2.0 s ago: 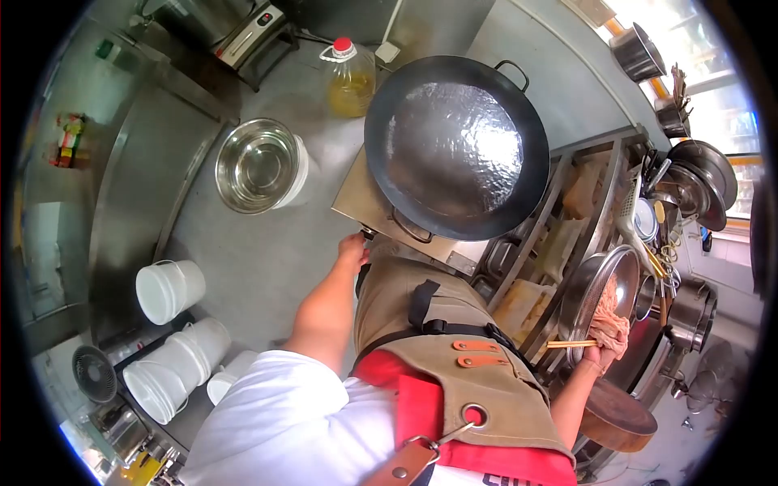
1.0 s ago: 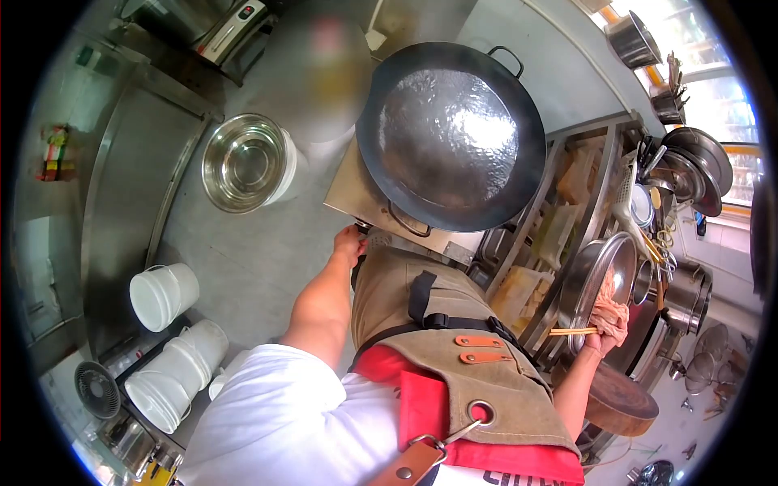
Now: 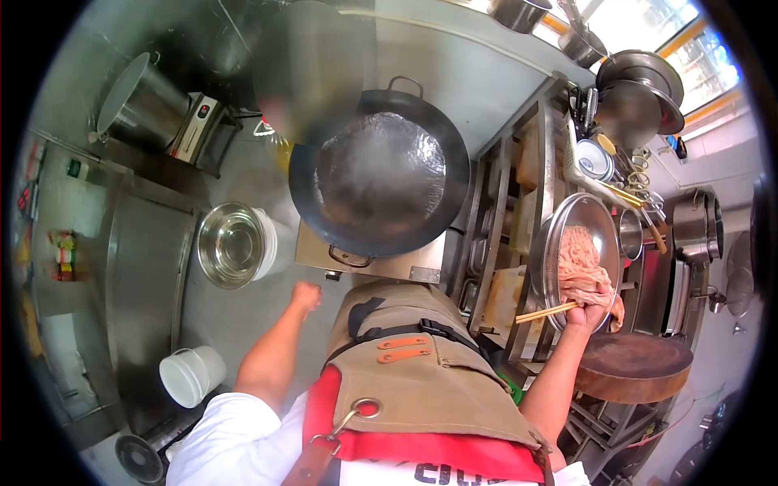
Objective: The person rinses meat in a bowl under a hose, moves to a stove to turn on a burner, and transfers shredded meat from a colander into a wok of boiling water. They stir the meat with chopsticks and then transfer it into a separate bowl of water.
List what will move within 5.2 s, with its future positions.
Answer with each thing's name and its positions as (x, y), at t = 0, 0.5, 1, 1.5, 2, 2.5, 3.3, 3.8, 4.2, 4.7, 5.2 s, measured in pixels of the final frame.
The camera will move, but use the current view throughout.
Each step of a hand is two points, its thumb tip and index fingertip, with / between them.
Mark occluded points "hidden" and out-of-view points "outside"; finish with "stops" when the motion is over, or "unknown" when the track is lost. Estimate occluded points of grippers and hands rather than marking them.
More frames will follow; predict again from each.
left hand: (318, 290)/(319, 294) (330, 292)/(325, 292) (340, 276)/(334, 277) (339, 275)/(332, 276) (339, 276)/(332, 277) (339, 277)/(331, 277) (326, 299)/(318, 298) (329, 296)/(328, 296) (331, 301)/(329, 305) stops

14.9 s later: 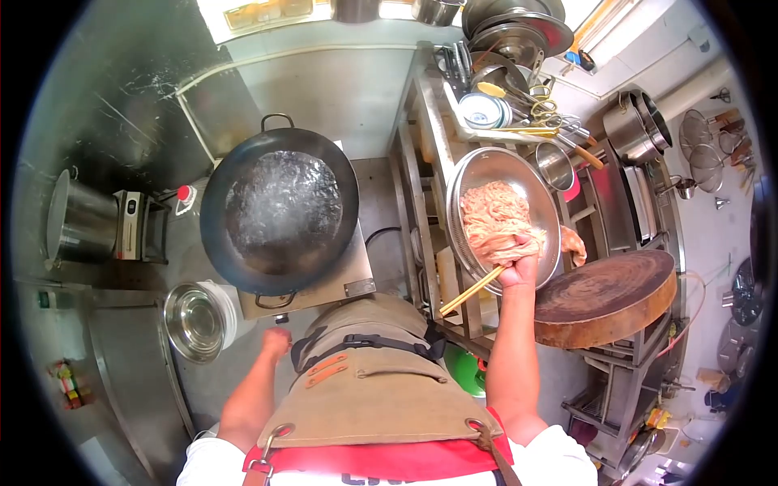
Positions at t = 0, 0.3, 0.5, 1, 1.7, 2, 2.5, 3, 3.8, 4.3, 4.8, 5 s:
pair of wooden chopsticks: (477, 287) (477, 287) (477, 288) (477, 287) (701, 122) hidden hidden hidden (291, 166) (304, 194) (277, 172) (262, 194)
bunch of pink meat strips: (508, 241) (507, 242) (508, 242) (507, 242) (678, 116) (707, 84) (655, 3) (145, 92) (235, 181) (250, 200) (230, 221) (227, 231)
left hand: (289, 338)/(288, 340) (288, 345)/(286, 343) (288, 343)/(286, 342) (288, 339)/(287, 341) (380, 292)/(379, 272) (495, 249)/(493, 184) (331, 13)/outside unknown

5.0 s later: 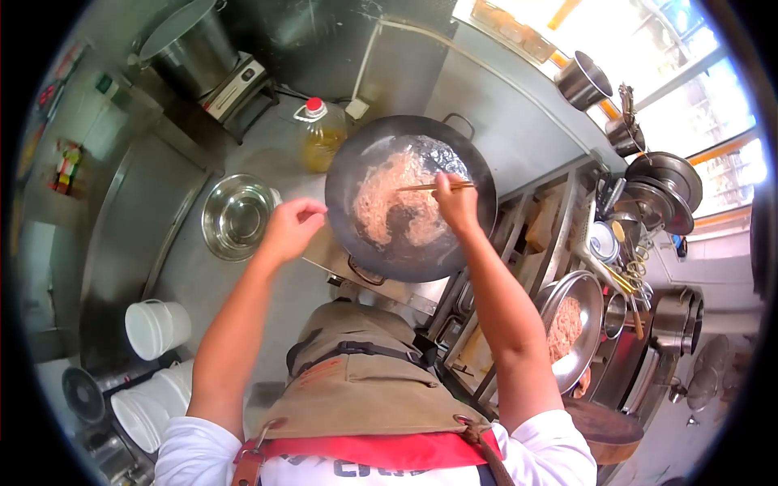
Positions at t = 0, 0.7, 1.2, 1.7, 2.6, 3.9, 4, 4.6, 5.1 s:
pair of wooden chopsticks: (436, 186) (459, 228) (451, 192) (409, 221) (420, 205) (420, 205) (425, 207) (418, 204) (433, 205)
bunch of pink meat strips: (395, 194) (405, 217) (407, 213) (366, 180) (370, 179) (377, 189) (380, 188) (371, 197) (381, 200)
left hand: (321, 218)/(322, 212) (377, 253)/(375, 209) (359, 247)/(358, 230) (311, 198)/(321, 193) (297, 212)/(303, 206) (323, 223)/(322, 221) (321, 225)/(319, 223) (308, 227)/(306, 224) (309, 228)/(307, 225)
right hand: (441, 175)/(440, 186) (460, 221)/(458, 220) (452, 197)/(451, 194) (413, 218)/(412, 217) (420, 195)/(421, 200) (419, 199)/(419, 204) (424, 203)/(427, 204) (424, 217)/(425, 214) (441, 200)/(438, 204)

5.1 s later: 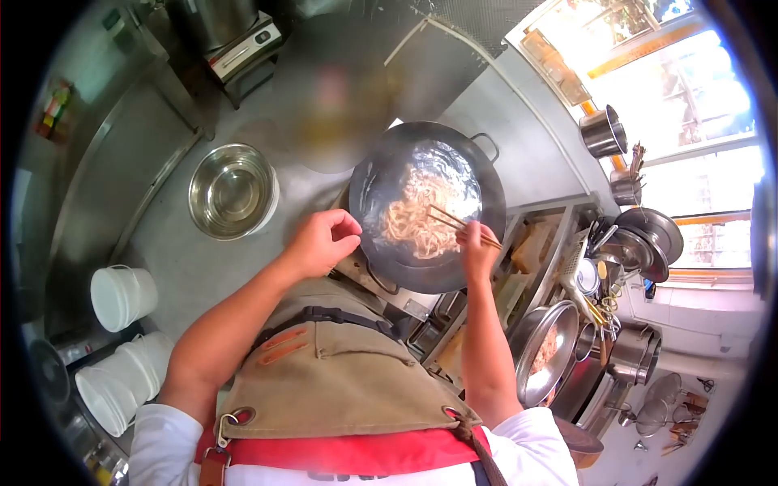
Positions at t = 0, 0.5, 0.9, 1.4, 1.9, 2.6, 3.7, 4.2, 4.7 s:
pair of wooden chopsticks: (463, 226) (445, 194) (451, 226) (458, 218) (441, 236) (445, 239) (520, 219) (502, 248) (483, 226)
bunch of pink meat strips: (423, 216) (420, 217) (415, 198) (418, 210) (418, 207) (420, 202) (450, 187) (434, 199) (427, 206)
left hand: (359, 240)/(356, 235) (360, 241)/(357, 236) (349, 238)/(346, 234) (360, 244)/(357, 239) (367, 253)/(363, 248) (356, 256)/(353, 250) (362, 247)/(361, 243) (361, 245)/(360, 239) (354, 240)/(354, 235)
right hand: (472, 223)/(467, 226) (447, 185)/(445, 187) (443, 216)/(442, 217) (459, 218)/(460, 215) (439, 237)/(438, 231) (451, 232)/(446, 237) (536, 248)/(532, 240) (514, 242)/(510, 244) (481, 209)/(473, 216)

